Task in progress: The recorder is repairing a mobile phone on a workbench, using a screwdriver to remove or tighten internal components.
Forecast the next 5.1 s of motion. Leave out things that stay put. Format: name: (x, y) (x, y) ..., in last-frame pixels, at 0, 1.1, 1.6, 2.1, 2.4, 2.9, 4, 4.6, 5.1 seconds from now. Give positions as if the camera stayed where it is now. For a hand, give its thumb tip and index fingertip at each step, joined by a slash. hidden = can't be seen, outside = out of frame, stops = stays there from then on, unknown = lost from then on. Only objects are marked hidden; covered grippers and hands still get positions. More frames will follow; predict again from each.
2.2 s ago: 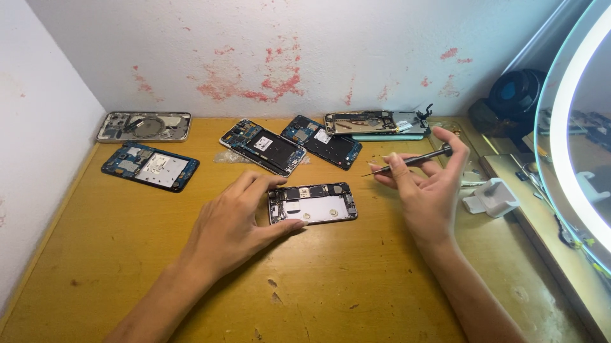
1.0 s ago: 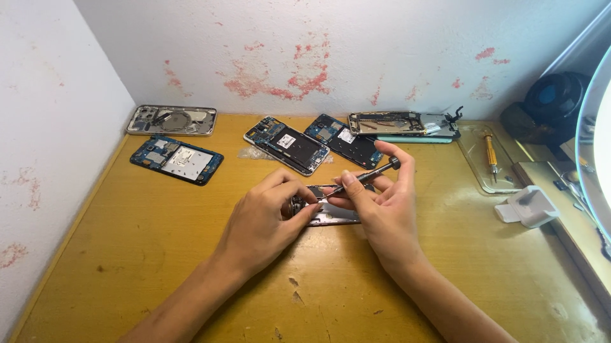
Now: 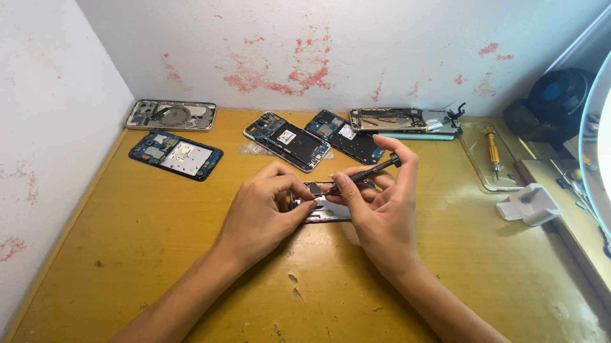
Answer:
black precision screwdriver: (359, 176) (343, 188) (345, 188) (335, 186) (330, 187) (360, 175) (396, 163) (364, 180) (363, 180)
opened phone with empty silver battery bay: (331, 203) (343, 207) stops
left hand: (311, 205)/(308, 198) (315, 230)/(313, 190) (314, 229)/(311, 188) (310, 228)/(311, 189) (310, 228)/(310, 185) (309, 227)/(302, 186) (324, 216)/(314, 196) (320, 215)/(312, 206) (320, 219)/(311, 207)
right hand: (341, 180)/(375, 139) (322, 196)/(350, 147) (326, 193)/(350, 148) (320, 198)/(331, 150) (318, 200)/(318, 162) (335, 190)/(360, 139) (384, 158)/(416, 126) (350, 179)/(379, 141) (346, 183)/(379, 142)

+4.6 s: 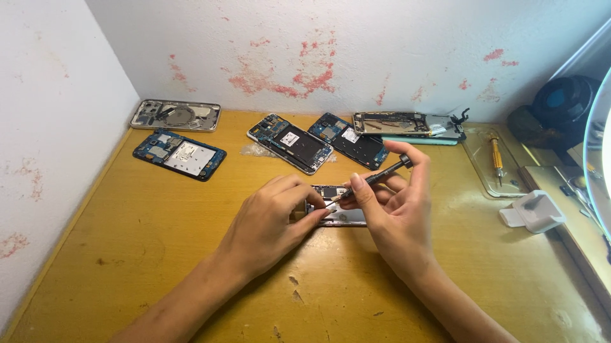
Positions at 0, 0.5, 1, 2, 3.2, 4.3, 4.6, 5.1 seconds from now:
black precision screwdriver: (369, 182) (369, 182) (366, 184) (340, 189) (357, 178) (397, 162) (370, 179) (370, 179)
left hand: (324, 216)/(317, 207) (324, 220)/(316, 208) (327, 221)/(316, 198) (321, 232)/(316, 189) (322, 232)/(311, 188) (324, 218)/(314, 193) (325, 217)/(315, 202) (320, 218)/(315, 205)
right hand: (356, 181)/(385, 143) (351, 185)/(386, 145) (348, 188)/(383, 147) (327, 196)/(337, 149) (336, 192)/(356, 143) (381, 159)/(413, 126) (357, 178)/(388, 139) (354, 181)/(385, 142)

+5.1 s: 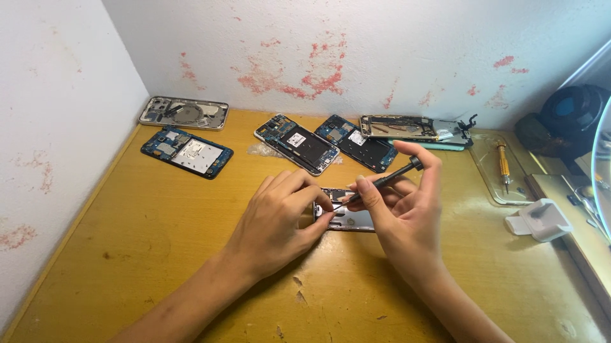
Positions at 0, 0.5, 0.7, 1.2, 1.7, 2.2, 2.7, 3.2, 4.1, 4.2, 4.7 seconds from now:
black precision screwdriver: (379, 183) (373, 188) (371, 190) (374, 190) (364, 193) (349, 192) (339, 191) (448, 152) (425, 158) (409, 165) (381, 180)
left hand: (328, 220)/(323, 207) (326, 221)/(318, 210) (325, 220)/(317, 209) (327, 218)/(319, 209) (327, 240)/(318, 189) (330, 233)/(320, 190) (329, 231)/(320, 187) (336, 234)/(316, 188) (318, 233)/(304, 186) (326, 229)/(308, 182) (330, 215)/(323, 204)
right hand: (363, 184)/(396, 146) (352, 196)/(388, 155) (351, 198)/(387, 158) (351, 197)/(389, 157) (341, 205)/(372, 157) (330, 208)/(344, 158) (324, 200)/(326, 164) (431, 149)/(471, 120) (413, 152)/(445, 130) (400, 156)/(429, 133) (369, 179)/(394, 146)

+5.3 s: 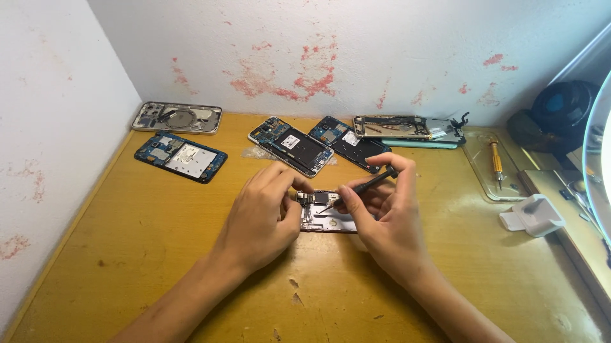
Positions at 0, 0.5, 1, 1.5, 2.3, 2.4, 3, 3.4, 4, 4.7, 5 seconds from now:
black precision screwdriver: (361, 188) (363, 185) (367, 185) (365, 186) (365, 185) (365, 187) (386, 175) (391, 177) (386, 172) (383, 174) (377, 178)
left hand: (293, 201)/(304, 192) (317, 221)/(316, 199) (315, 217)/(311, 207) (315, 216)/(312, 208) (315, 217)/(310, 207) (314, 216)/(310, 207) (332, 235)/(319, 191) stops
right hand: (345, 194)/(370, 163) (350, 188)/(378, 159) (352, 187)/(379, 159) (351, 187)/(379, 159) (350, 189)/(379, 160) (349, 188)/(379, 160) (367, 178)/(399, 144) (371, 177)/(399, 136) (374, 170)/(382, 139) (363, 177)/(379, 141) (355, 183)/(381, 143)

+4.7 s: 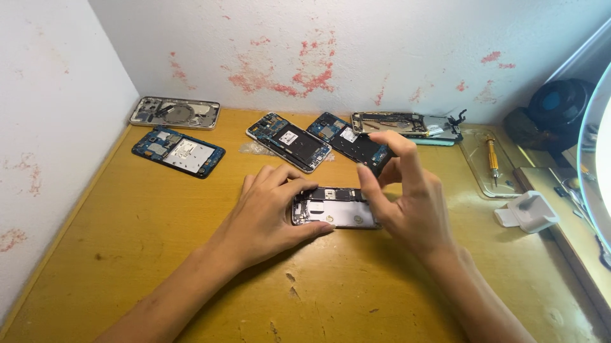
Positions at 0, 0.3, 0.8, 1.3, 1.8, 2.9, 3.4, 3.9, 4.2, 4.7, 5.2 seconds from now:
black precision screwdriver: (379, 169) (373, 173) (456, 142) (439, 147) (385, 165) (368, 178) (367, 179) (366, 180) (366, 180) (384, 168) (381, 168)
left hand: (328, 232)/(316, 189) (326, 231)/(315, 188) (325, 223)/(313, 188) (322, 216)/(312, 187) (319, 208)/(314, 194) (318, 210)/(311, 203) (314, 210)/(310, 202) (315, 209)/(308, 203) (317, 211)/(311, 205) (333, 232)/(312, 188) (333, 231)/(311, 188)
right hand: (359, 172)/(376, 136) (351, 179)/(377, 138) (437, 142)/(482, 113) (424, 144)/(458, 129) (374, 161)/(404, 137) (353, 181)/(382, 151) (353, 184)/(382, 153) (348, 185)/(377, 155) (349, 186)/(379, 155) (366, 170)/(393, 128) (364, 173)/(389, 128)

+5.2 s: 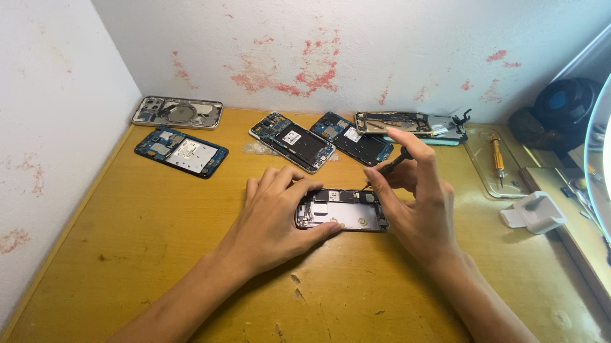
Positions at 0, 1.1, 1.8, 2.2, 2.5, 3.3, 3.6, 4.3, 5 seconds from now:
black precision screwdriver: (388, 169) (367, 168) (373, 165) (411, 153) (464, 143) (449, 148) (392, 168) (378, 179) (394, 168)
left hand: (338, 232)/(316, 188) (336, 234)/(318, 190) (336, 233)/(319, 189) (335, 232)/(318, 187) (337, 232)/(319, 187) (338, 227)/(318, 188) (332, 216)/(324, 194) (326, 212)/(322, 205) (336, 225)/(325, 191)
right hand: (370, 173)/(396, 129) (348, 169)/(359, 137) (359, 164)/(371, 128) (396, 158)/(427, 117) (449, 142)/(494, 107) (432, 146)/(473, 117) (377, 167)/(413, 132) (363, 180)/(394, 144) (370, 175)/(412, 128)

